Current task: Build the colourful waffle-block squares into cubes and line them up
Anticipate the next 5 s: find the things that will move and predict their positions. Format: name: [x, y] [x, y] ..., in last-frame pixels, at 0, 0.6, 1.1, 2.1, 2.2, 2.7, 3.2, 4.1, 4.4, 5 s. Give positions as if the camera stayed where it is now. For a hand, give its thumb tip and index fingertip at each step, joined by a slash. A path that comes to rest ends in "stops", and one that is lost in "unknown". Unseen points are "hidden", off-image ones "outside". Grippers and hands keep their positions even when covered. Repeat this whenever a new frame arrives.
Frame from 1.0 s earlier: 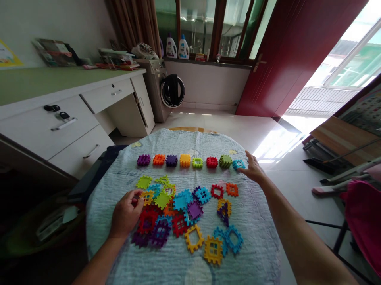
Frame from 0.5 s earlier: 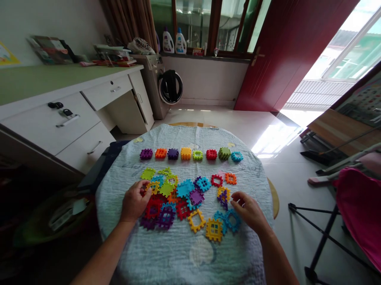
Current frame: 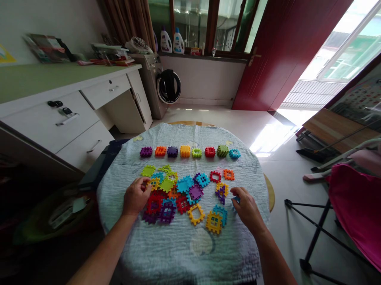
blue open-frame square: [235, 204] [234, 197] [230, 195] [230, 195] [230, 195] [230, 195] [230, 195] [230, 197] [230, 197] [231, 193]
blue window square: [220, 214] [220, 214] [220, 211] [221, 206] [223, 207] [218, 207] [220, 209] [231, 194] [231, 194] [231, 191]
yellow arched-window square: [214, 222] [214, 222] [214, 222] [212, 206] [216, 205] [203, 212] stops
yellow open-frame square: [196, 214] [196, 214] [196, 214] [196, 214] [196, 214] [189, 219] stops
dark purple triangle piece: [221, 194] [221, 194] [213, 194] stops
right hand: [235, 199]/[230, 193] [237, 197]/[235, 187] [217, 200]/[212, 194] [227, 206]/[224, 200] [227, 207]/[224, 202] [213, 215]/[208, 206] [218, 213]/[217, 199] [227, 197]/[230, 189] [227, 197]/[230, 188] [230, 194]/[232, 186]

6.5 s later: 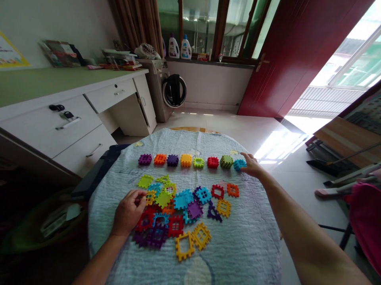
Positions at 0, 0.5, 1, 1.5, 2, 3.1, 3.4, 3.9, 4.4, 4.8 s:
dark purple triangle piece: [213, 212] [213, 212] [213, 212] [219, 218] [224, 224] hidden hidden hidden hidden hidden
solid blue square: [184, 199] [184, 199] [184, 199] [184, 199] [193, 214] [220, 220] [221, 212] [217, 204] stops
blue window square: [203, 195] [203, 195] [203, 195] [207, 198] [211, 202] [217, 207] stops
solid purple square: [195, 210] [195, 210] [195, 210] [193, 209] hidden [217, 241] stops
right hand: [243, 169]/[240, 156] [239, 196]/[236, 189] [238, 197]/[236, 191] [188, 211]/[188, 195] [200, 228]/[192, 220] [221, 228]/[220, 214] [220, 220]/[221, 206] [216, 212]/[218, 199] stops

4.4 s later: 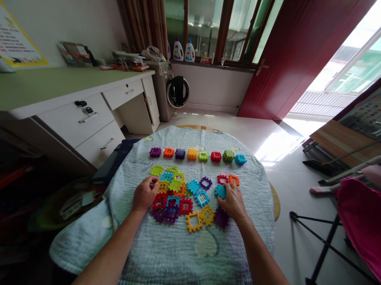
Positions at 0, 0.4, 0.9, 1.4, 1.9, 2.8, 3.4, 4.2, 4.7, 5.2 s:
solid blue square: [221, 191] [221, 192] [224, 191] [242, 167] [242, 157] stops
blue window square: [220, 193] [221, 194] [224, 194] [242, 169] [241, 159] [239, 160] hidden hidden hidden hidden
right hand: [220, 196]/[222, 188] [221, 197]/[222, 189] [223, 196]/[224, 188] [238, 172]/[241, 165] [245, 163]/[241, 153] [243, 164]/[238, 154] [244, 171]/[247, 161] [240, 186]/[238, 187] [239, 187]/[239, 186] [176, 192]/[174, 182]

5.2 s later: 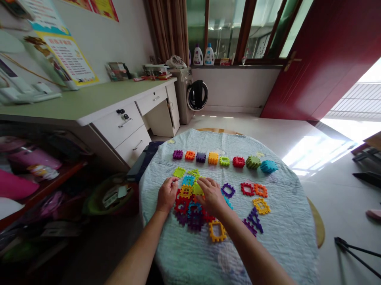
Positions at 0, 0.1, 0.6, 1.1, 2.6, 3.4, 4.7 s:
solid lime green square: [198, 188] [197, 187] [223, 188] [227, 190] [228, 188] [230, 161] [224, 158]
lime green window square: [208, 180] [208, 180] [208, 180] [208, 180] [229, 190] [230, 162] [224, 161]
left hand: [176, 182]/[178, 181] [177, 183]/[179, 181] [183, 185]/[185, 181] [179, 170]/[178, 169] [180, 176]/[180, 173] [176, 174]/[177, 172] [177, 175]/[178, 172]
right hand: [198, 196]/[196, 186] [197, 196]/[194, 190] [225, 183]/[223, 182] [224, 192]/[224, 183] [230, 195]/[227, 185] [231, 168]/[230, 158] [220, 206]/[217, 194]

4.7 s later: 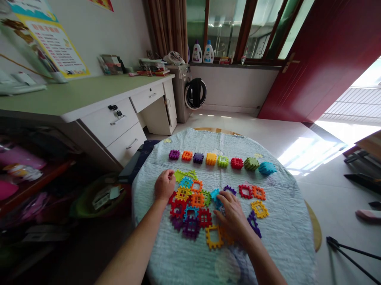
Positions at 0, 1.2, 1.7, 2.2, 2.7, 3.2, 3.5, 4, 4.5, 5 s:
orange open-frame square: [196, 186] [196, 188] [210, 188] [202, 201] [199, 202] [209, 184] [208, 184] [190, 157] [185, 154] [187, 154]
orange window square: [198, 199] [198, 199] [198, 199] [198, 207] [198, 206] [209, 187] [208, 187] [190, 159] [185, 156] [186, 157]
right hand: [218, 210]/[215, 197] [195, 191]/[196, 184] [209, 194]/[208, 183] [203, 210]/[200, 200] [200, 209]/[200, 201] [208, 190]/[210, 183] [208, 189]/[210, 184] [189, 163]/[193, 157] [185, 158]/[188, 153] [208, 173]/[208, 165]

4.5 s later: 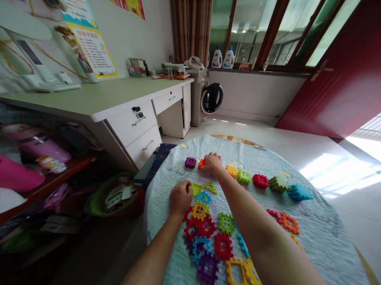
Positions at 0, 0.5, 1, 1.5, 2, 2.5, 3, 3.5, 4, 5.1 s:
yellow window square: [297, 243] [297, 243] [297, 243] [297, 243] [297, 243] [297, 243] [297, 243] [297, 243] [292, 244] [304, 250]
yellow window square: [200, 211] [200, 211] [200, 211] [200, 211] [200, 211] [196, 207] [219, 216] [243, 226] stops
purple window square: [208, 268] [208, 268] [208, 268] [208, 268] [208, 268] [208, 266] [215, 278] stops
right hand: [203, 168]/[205, 163] [231, 190]/[231, 181] [273, 243]/[267, 234] [271, 241]/[265, 235] [268, 240]/[263, 233] [203, 223]/[193, 211] [215, 215]/[211, 217] [254, 223]/[250, 210] [288, 246]/[292, 241] [295, 247]/[300, 239]

